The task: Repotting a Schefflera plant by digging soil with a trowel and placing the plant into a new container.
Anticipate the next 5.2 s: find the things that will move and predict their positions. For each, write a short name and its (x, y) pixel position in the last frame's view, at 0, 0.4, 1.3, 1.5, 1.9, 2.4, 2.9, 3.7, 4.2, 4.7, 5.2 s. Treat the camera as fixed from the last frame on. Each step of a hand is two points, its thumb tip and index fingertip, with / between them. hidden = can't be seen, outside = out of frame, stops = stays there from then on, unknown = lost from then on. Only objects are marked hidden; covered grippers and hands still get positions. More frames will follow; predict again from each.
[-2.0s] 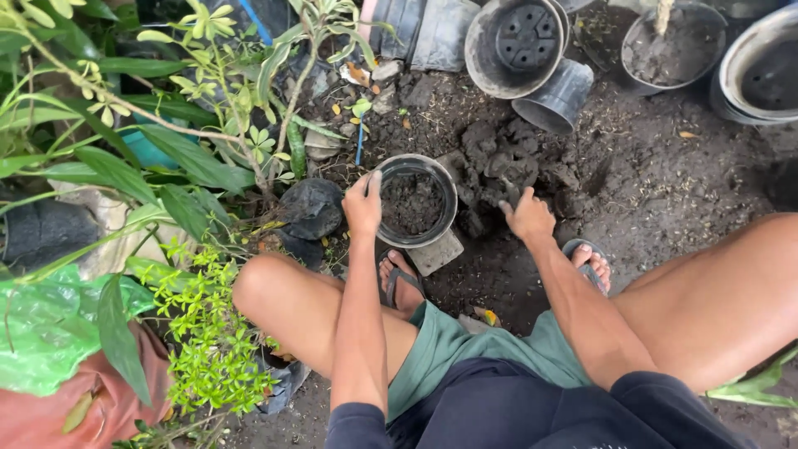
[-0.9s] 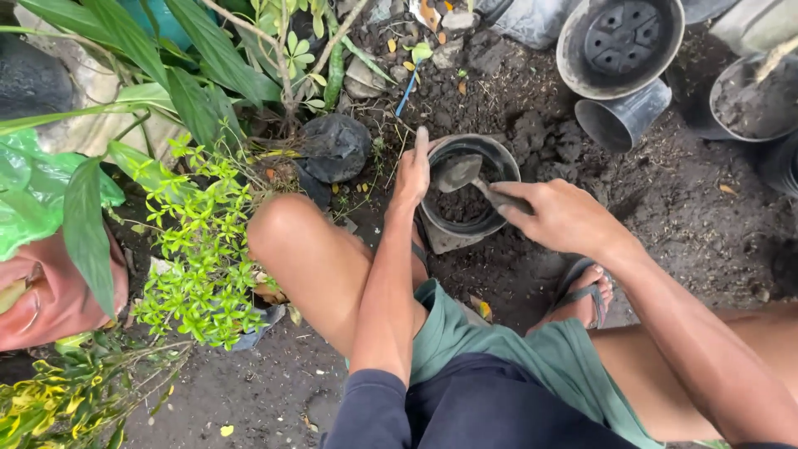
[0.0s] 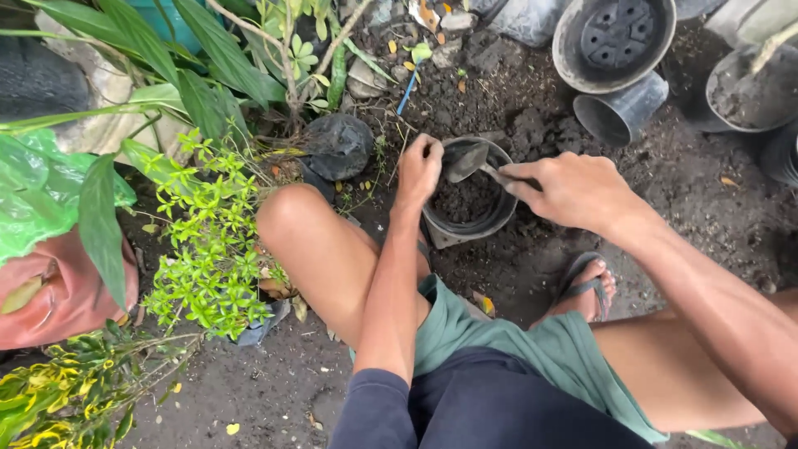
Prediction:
metal garden trowel: (487, 171) (477, 189) (481, 198) (481, 212) (477, 180) (484, 211) (488, 174) (497, 176) (492, 216) (490, 187) (507, 222)
dusty black plastic pot: (468, 188) (473, 193) (474, 194) (475, 192) (472, 201) (481, 198) (482, 194) (479, 200) (480, 205) stops
left hand: (437, 147)/(443, 144) (452, 146)/(455, 144) (447, 147)/(451, 145) (442, 153)/(447, 149) (456, 149)/(457, 151) (456, 151)/(457, 151) (464, 141)/(459, 144) (458, 143)/(455, 143) (460, 156)/(457, 156) (470, 153)/(471, 152) (453, 166)/(454, 162)
right hand: (518, 187)/(509, 174) (500, 211)/(493, 203) (504, 217)/(494, 205) (506, 234)/(499, 221) (503, 188)/(498, 179) (509, 237)/(501, 223) (514, 189)/(505, 178) (524, 191)/(517, 180) (516, 243)/(510, 226) (511, 197)/(505, 189) (527, 255)/(519, 240)

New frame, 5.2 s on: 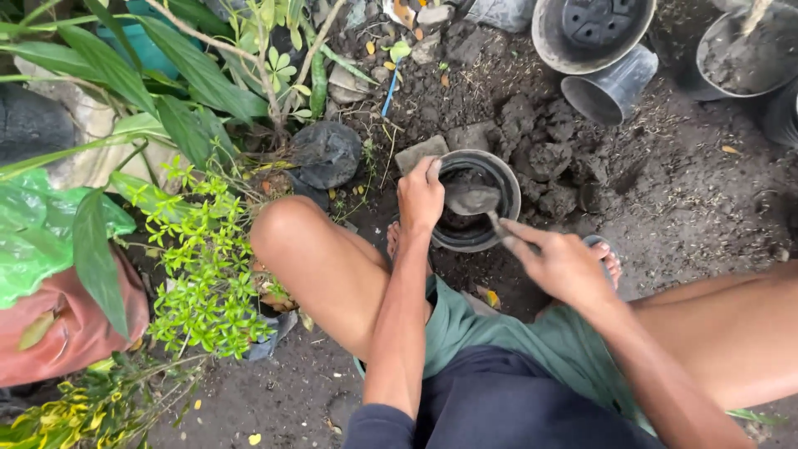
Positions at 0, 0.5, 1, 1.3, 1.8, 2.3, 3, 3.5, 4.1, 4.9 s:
metal garden trowel: (491, 215) (481, 202) (513, 192) (489, 184) (514, 216) (499, 193) (508, 186) (487, 216) (520, 198) (619, 172)
dusty black plastic pot: (470, 201) (471, 206) (479, 199) (480, 203) (475, 197) (486, 204) (475, 202) stops
left hand: (433, 162)/(435, 158) (466, 162)/(453, 160) (448, 167)/(432, 171) (456, 161)/(456, 155) (435, 169)/(439, 163) (462, 160)/(468, 156) (437, 174)/(443, 157) (440, 159)/(443, 152) (439, 160)/(439, 158) (443, 169)/(447, 162)
right hand: (514, 247)/(505, 231) (500, 226)/(493, 213) (540, 223)/(529, 208) (509, 195)/(506, 187) (537, 253)/(528, 233) (516, 220)/(510, 204) (528, 210)/(520, 198) (503, 249)/(499, 232) (534, 227)/(528, 214) (638, 201)/(624, 216)

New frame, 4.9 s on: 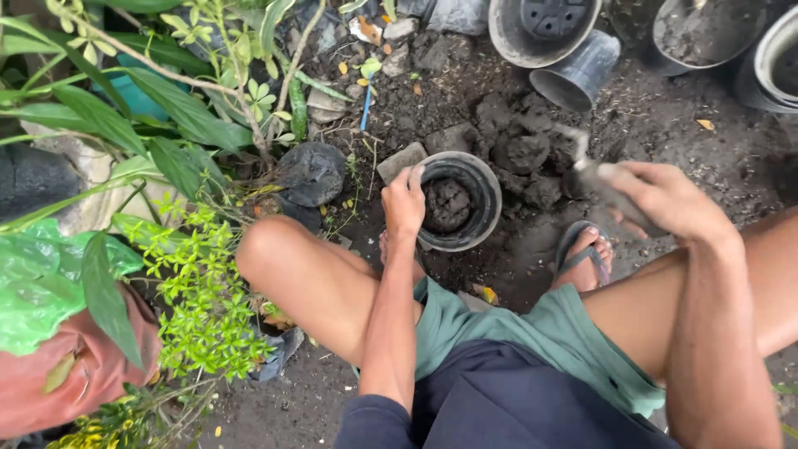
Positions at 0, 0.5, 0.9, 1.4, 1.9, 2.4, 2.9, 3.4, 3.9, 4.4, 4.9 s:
metal garden trowel: (580, 150) (613, 169) stops
dusty black plastic pot: (454, 201) (526, 194) (682, 124) (740, 108) (543, 145) (517, 102) (560, 4) stops
left hand: (415, 175)/(419, 167) (488, 159)/(496, 155) (498, 59)/(509, 33) (464, 92)/(470, 85) (499, 131)/(502, 98) (490, 115)/(460, 70) (544, 112)/(520, 83) (492, 47)/(534, 27) (623, 4)/outside outside outside
right hand: (599, 174)/(591, 190) (661, 152)/(594, 150) outside outside (671, 130)/(598, 134) (556, 108)/(574, 94) (537, 133)/(511, 145) (533, 107)/(544, 60) (712, 7)/outside outside outside

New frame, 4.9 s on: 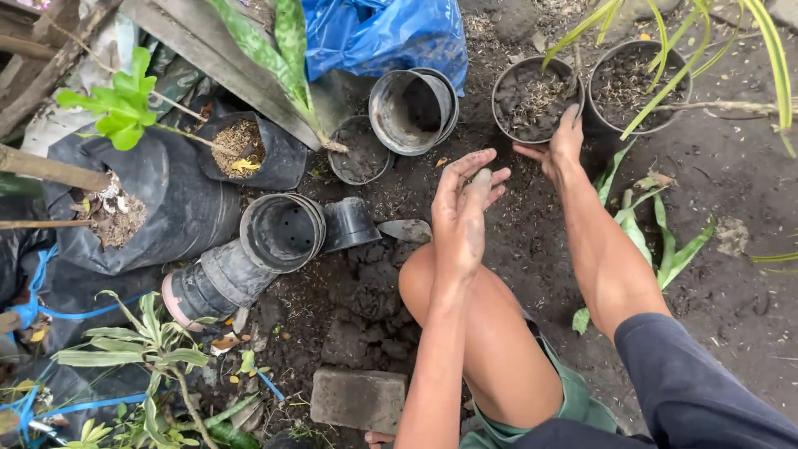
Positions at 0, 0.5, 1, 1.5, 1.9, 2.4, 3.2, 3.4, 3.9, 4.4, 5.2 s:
metal garden trowel: (409, 231) (409, 231) (409, 231) (409, 231) (409, 231) (412, 244) (338, 308) (362, 344) (368, 407) (395, 439) (371, 427)
potted plant with long narrow yellow-green leaves: (536, 101) (485, 163) (362, 224) (328, 425) (324, 434) (314, 448) (314, 448) (314, 448) (317, 447) (327, 437) (316, 443)
left hand: (485, 176)/(486, 158) (422, 179)/(418, 156) (244, 415)/(249, 397) outside outside outside outside outside outside outside/(292, 443) outside
right hand: (578, 100)/(574, 105) (494, 151)/(495, 142) (322, 240)/(308, 228) (295, 435)/(290, 429) (294, 436)/(289, 427) (420, 264)/(431, 253) (340, 352)/(344, 353) (383, 382)/(374, 356) (390, 440)/(362, 426) outside outside

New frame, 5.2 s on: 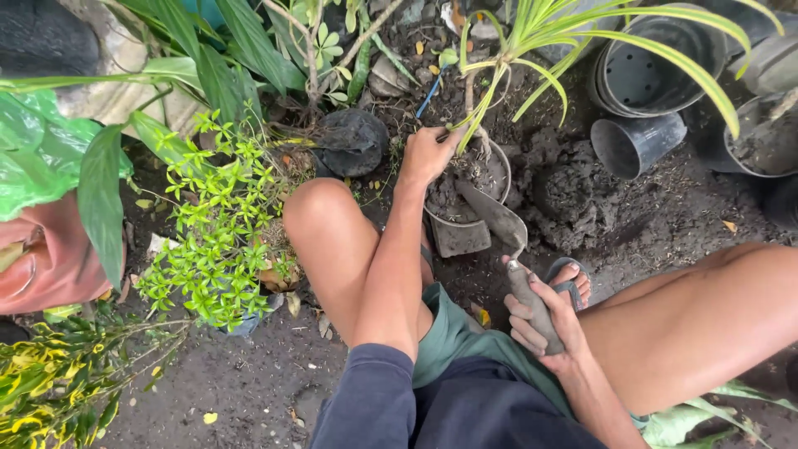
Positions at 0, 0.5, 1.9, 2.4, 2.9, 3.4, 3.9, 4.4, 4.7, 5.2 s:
metal garden trowel: (514, 246) (519, 256) (511, 246) (528, 272) (489, 258) (511, 246) (587, 199) (702, 156) outside (795, 113)
potted plant with long narrow yellow-green leaves: (468, 178) (465, 179) (477, 187) (475, 190) (477, 187) (474, 189) (471, 189) (479, 183) (482, 190) (488, 188)
left hand: (463, 130)/(450, 138) (448, 138)/(446, 138) (439, 157)/(442, 157) (436, 159)/(446, 159) (436, 161)/(446, 158) (437, 161)/(442, 155) (431, 160)/(436, 154) (468, 218)/(474, 172) (468, 205)/(470, 178) (464, 218)/(491, 184)
right hand: (534, 282)/(509, 258) (534, 311)/(532, 272) (524, 280)/(504, 251) (551, 327)/(543, 297) (497, 301)/(503, 271) (534, 283)/(507, 257) (600, 242)/(576, 212) (686, 210)/(673, 165) (745, 174)/(754, 125) (734, 182)/(748, 138)

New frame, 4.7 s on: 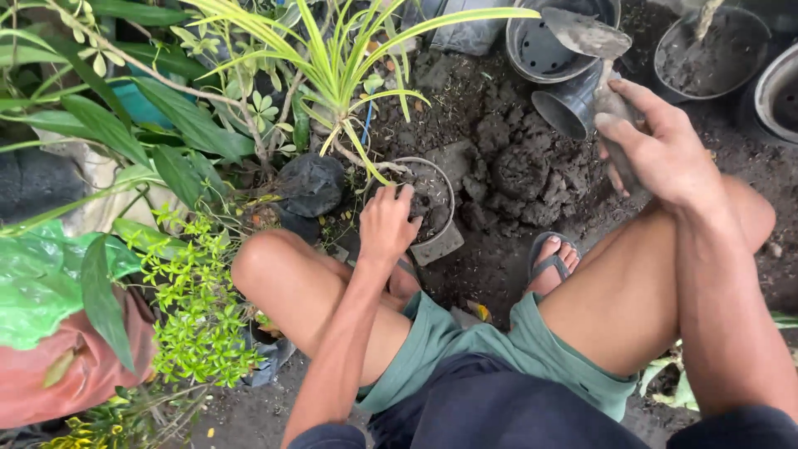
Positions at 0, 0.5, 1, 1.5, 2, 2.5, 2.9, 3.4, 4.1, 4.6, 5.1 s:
metal garden trowel: (603, 62) (598, 71) (576, 76) (557, 87) (525, 113) (484, 115) (476, 123) (534, 140) (506, 226) (508, 211) (502, 230)
potted plant with long narrow yellow-green leaves: (416, 201) (416, 199) (410, 193) (410, 198) (410, 195) (409, 201) (407, 207) (415, 199) (428, 205) (430, 209) (426, 217)
left hand: (412, 217)/(403, 193) (407, 231)/(419, 194) (463, 207)/(434, 156) (413, 229)/(402, 215) (415, 196)/(388, 180) (412, 167)/(398, 171) (385, 162)/(396, 174) (395, 181)/(377, 173) (394, 199)/(391, 185) (390, 199)/(392, 190) (384, 202)/(384, 195)
right hand: (605, 126)/(604, 79) (597, 136)/(603, 92) (578, 136)/(582, 98) (566, 142)/(569, 108) (539, 151)/(552, 128) (501, 159)/(521, 133) (494, 170)/(509, 144) (532, 177)/(528, 172) (501, 241)/(502, 256) (523, 253)/(528, 250) (518, 281)/(527, 263)

